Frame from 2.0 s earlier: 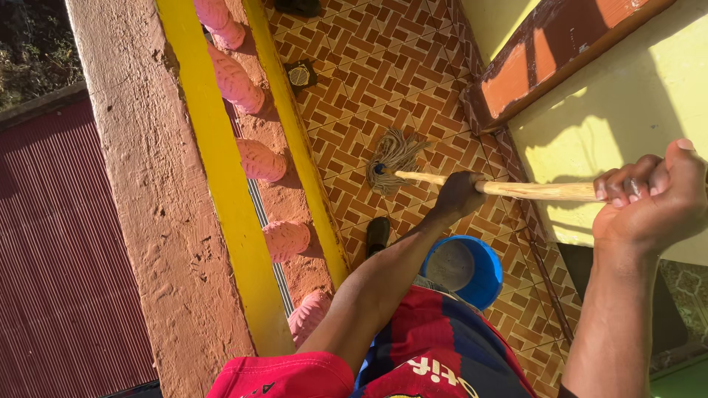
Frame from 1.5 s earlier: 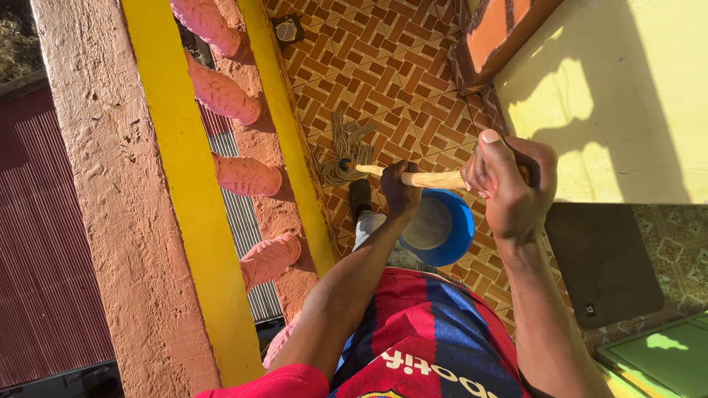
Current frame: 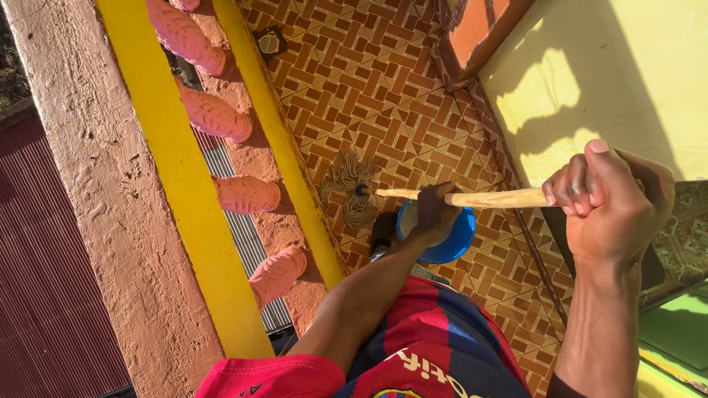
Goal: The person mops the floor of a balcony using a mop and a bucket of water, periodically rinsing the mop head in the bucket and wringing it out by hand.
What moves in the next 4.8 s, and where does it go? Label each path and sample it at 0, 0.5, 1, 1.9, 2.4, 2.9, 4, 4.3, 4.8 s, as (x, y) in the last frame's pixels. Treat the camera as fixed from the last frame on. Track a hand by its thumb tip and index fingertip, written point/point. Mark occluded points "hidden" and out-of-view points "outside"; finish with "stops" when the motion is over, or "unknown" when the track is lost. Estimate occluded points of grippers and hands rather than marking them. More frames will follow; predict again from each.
string mop with wooden handle: (454, 199) (495, 152) (512, 193) (488, 152) (605, 269) (694, 331) (617, 376) outside outside
left hand: (460, 199)/(458, 198) (519, 193)/(510, 191) (509, 206)/(508, 199) (508, 182)/(494, 185) (611, 287)/(603, 281) (643, 299)/(624, 298) (617, 371)/(610, 362) outside (475, 371)/(472, 366)
right hand: (604, 150)/(607, 211) (495, 186)/(508, 210) outside/(702, 244) (507, 206)/(515, 240) outside outside outside outside outside

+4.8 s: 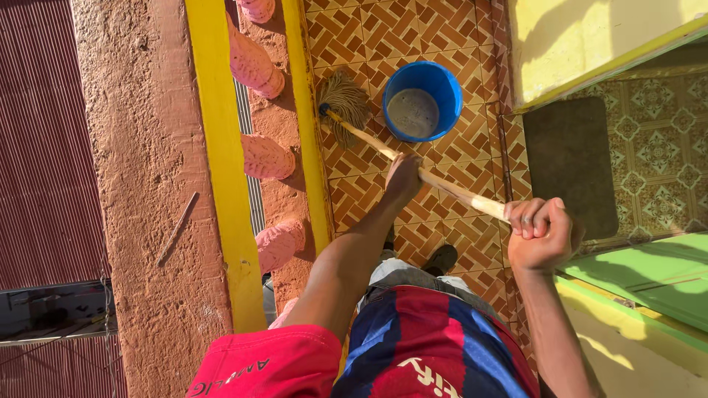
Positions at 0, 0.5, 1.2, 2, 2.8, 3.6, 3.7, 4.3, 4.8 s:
string mop with wooden handle: (393, 156) (467, 191) (573, 261) (573, 340) outside outside outside outside outside
left hand: (426, 178)/(425, 171) (508, 198)/(495, 207) (571, 271)/(566, 262) (549, 309)/(544, 306) outside/(592, 389) (494, 393)/(490, 390) outside/(496, 397) outside outside
right hand: (559, 199)/(547, 232) (682, 218)/(678, 272) outside outside outside outside outside outside outside

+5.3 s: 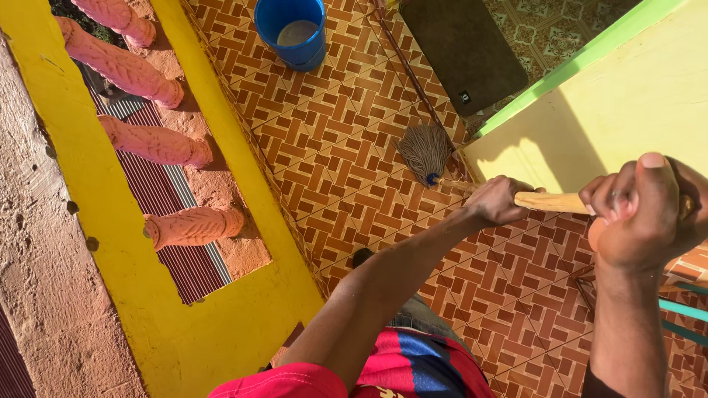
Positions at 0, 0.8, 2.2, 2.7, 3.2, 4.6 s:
string mop with wooden handle: (470, 189) (476, 205) (352, 19) outside outside (285, 13)
left hand: (524, 209)/(532, 196) (487, 211)/(482, 197) (351, 5)/(360, 7) outside outside (282, 21)/(298, 27)
right hand: (646, 164)/(628, 215) (636, 196)/(601, 219) (416, 6)/(383, 20) outside outside outside/(295, 8)

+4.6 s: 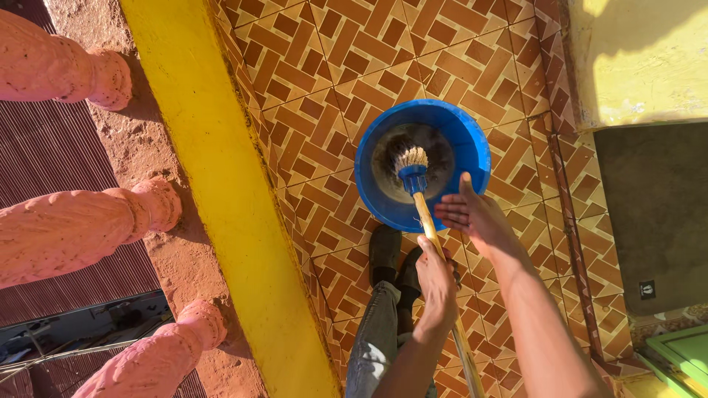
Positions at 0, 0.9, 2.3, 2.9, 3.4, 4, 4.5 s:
string mop with wooden handle: (425, 216) (448, 240) (416, 240) (460, 263) (447, 266) (417, 247) (431, 255)
left hand: (418, 239)/(447, 259) (407, 221)/(449, 222) (437, 178)/(431, 170) (402, 195)/(459, 165) (479, 185)/(469, 201) (443, 185)/(441, 188) (455, 196)/(431, 197)
right hand: (464, 180)/(444, 201) (477, 186)/(422, 188) (399, 206)/(399, 200) (499, 212)/(432, 227) (441, 252)/(426, 239) (408, 216)/(407, 209) (424, 235)/(425, 212)

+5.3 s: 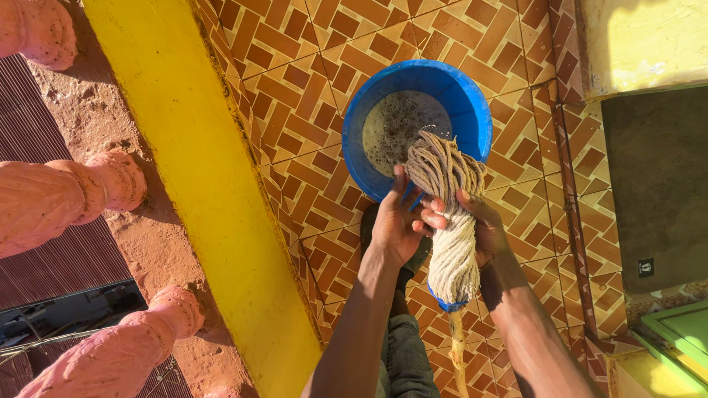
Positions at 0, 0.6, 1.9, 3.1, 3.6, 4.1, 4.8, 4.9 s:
string mop with wooden handle: (452, 271) (467, 282) (455, 264) (472, 290) (438, 253) (440, 252) (469, 274) (477, 275)
left hand: (388, 178)/(425, 169) (473, 144)/(475, 133) (465, 129)/(437, 135) (474, 127)/(490, 147) (419, 138)/(421, 148) (420, 140)/(420, 146) (394, 157)/(463, 82) (441, 157)/(476, 107)
right hand: (462, 190)/(432, 188) (453, 227)/(432, 223) (438, 214)/(433, 210) (441, 240)/(437, 237) (401, 205)/(415, 176) (407, 202)/(422, 177) (459, 223)/(418, 213) (470, 236)/(421, 222)

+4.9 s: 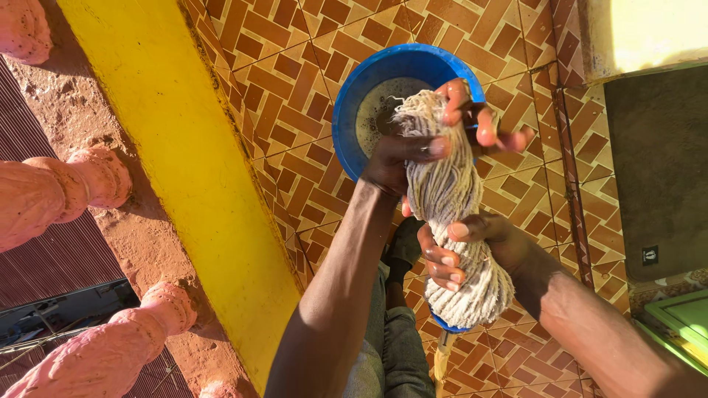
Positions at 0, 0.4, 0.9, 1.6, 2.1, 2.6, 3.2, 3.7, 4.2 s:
string mop with wooden handle: (465, 271) (484, 275) (442, 241) (450, 218) (453, 172) (463, 183) (446, 190) (464, 207) (481, 197)
left hand: (421, 145)/(461, 91) (483, 113)/(475, 144) (433, 108)/(432, 131) (431, 96)/(415, 109) (484, 167)/(440, 148) (484, 200)/(480, 168) (468, 181)/(467, 165) (479, 161)/(480, 150) (386, 167)/(407, 179)
right hand: (458, 229)/(409, 215) (442, 243)/(437, 244) (405, 184)/(408, 183) (420, 161)/(456, 140) (475, 111)/(483, 105) (456, 139)/(460, 118) (418, 130)/(414, 121) (498, 220)/(451, 223) (498, 240)/(505, 273)

